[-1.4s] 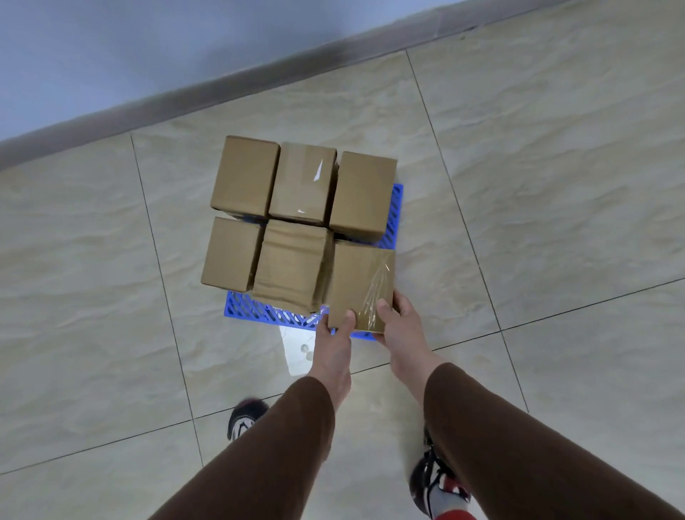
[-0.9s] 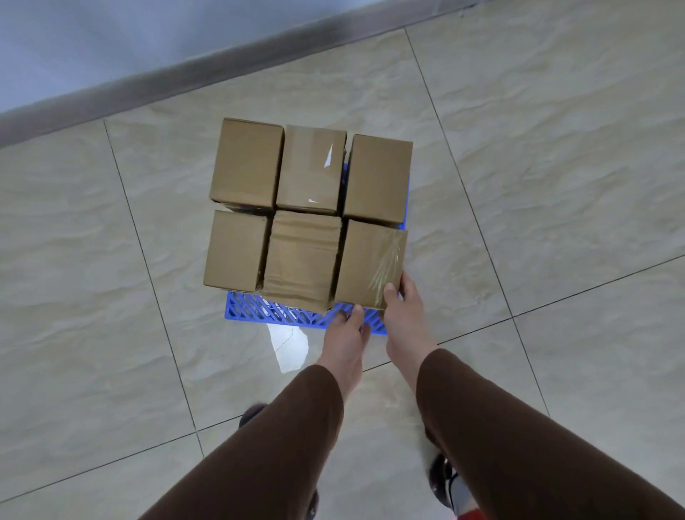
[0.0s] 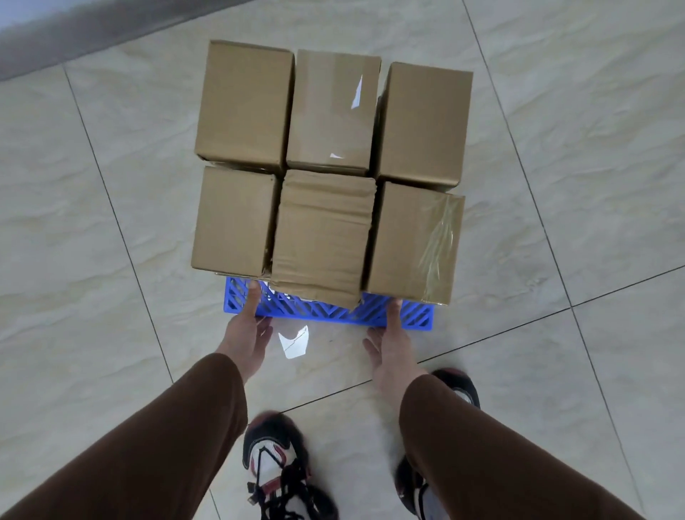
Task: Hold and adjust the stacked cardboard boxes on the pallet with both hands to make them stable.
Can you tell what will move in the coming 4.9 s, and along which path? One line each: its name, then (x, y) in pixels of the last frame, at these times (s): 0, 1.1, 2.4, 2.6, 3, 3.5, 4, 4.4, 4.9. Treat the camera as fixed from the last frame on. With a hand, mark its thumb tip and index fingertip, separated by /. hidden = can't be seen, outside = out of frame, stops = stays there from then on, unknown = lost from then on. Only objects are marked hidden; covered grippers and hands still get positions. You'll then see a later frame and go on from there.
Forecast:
cardboard box with wrinkled clear tape: (415, 243) (415, 243) (415, 243) (415, 243) (415, 243) (389, 14) (393, 6) stops
blue plastic pallet: (327, 308) (338, 154) stops
narrow plain cardboard box: (234, 222) (234, 222) (234, 222) (234, 222) (234, 222) (228, 67) stops
crumpled cardboard box: (323, 236) (323, 236) (323, 236) (323, 236) (323, 236) (323, 236) (323, 236) (310, 41) (306, 36)
left hand: (260, 280)/(273, 297) (268, 168)/(284, 185) outside/(191, 4) outside (185, 45)/(189, 84) (205, 76)/(241, 88) (265, 48)/(266, 23) (321, 102)/(336, 149) (305, 86)/(327, 126)
right hand: (391, 296)/(382, 312) (397, 120)/(394, 145) outside outside outside/(428, 10) outside/(392, 30) (382, 17)/outside (345, 100)/(340, 143) (348, 75)/(335, 114)

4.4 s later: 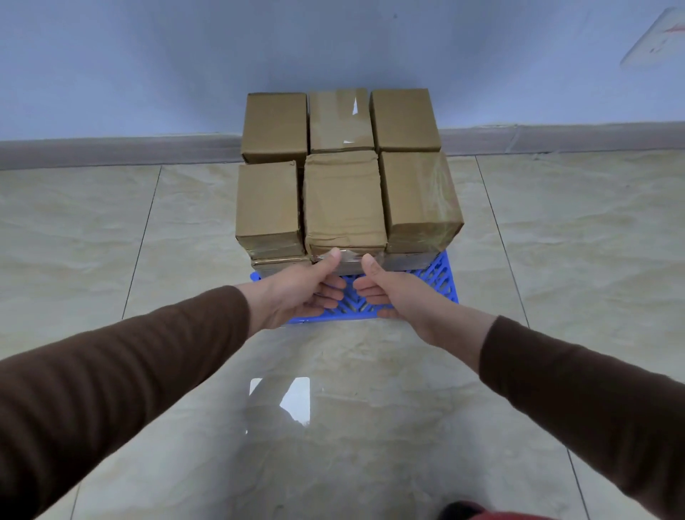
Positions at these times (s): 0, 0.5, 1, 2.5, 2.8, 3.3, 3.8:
left hand: (341, 250)/(345, 290) (331, 234)/(343, 267) (305, 291)/(307, 292) (239, 167)/(225, 172) (234, 204)/(268, 234) (251, 195)/(284, 219) (251, 194)/(269, 212)
right hand: (361, 255)/(351, 286) (370, 235)/(354, 259) (399, 243)/(392, 274) (447, 158)/(434, 169) (459, 187)/(421, 210) (454, 180)/(411, 205) (453, 177)/(425, 195)

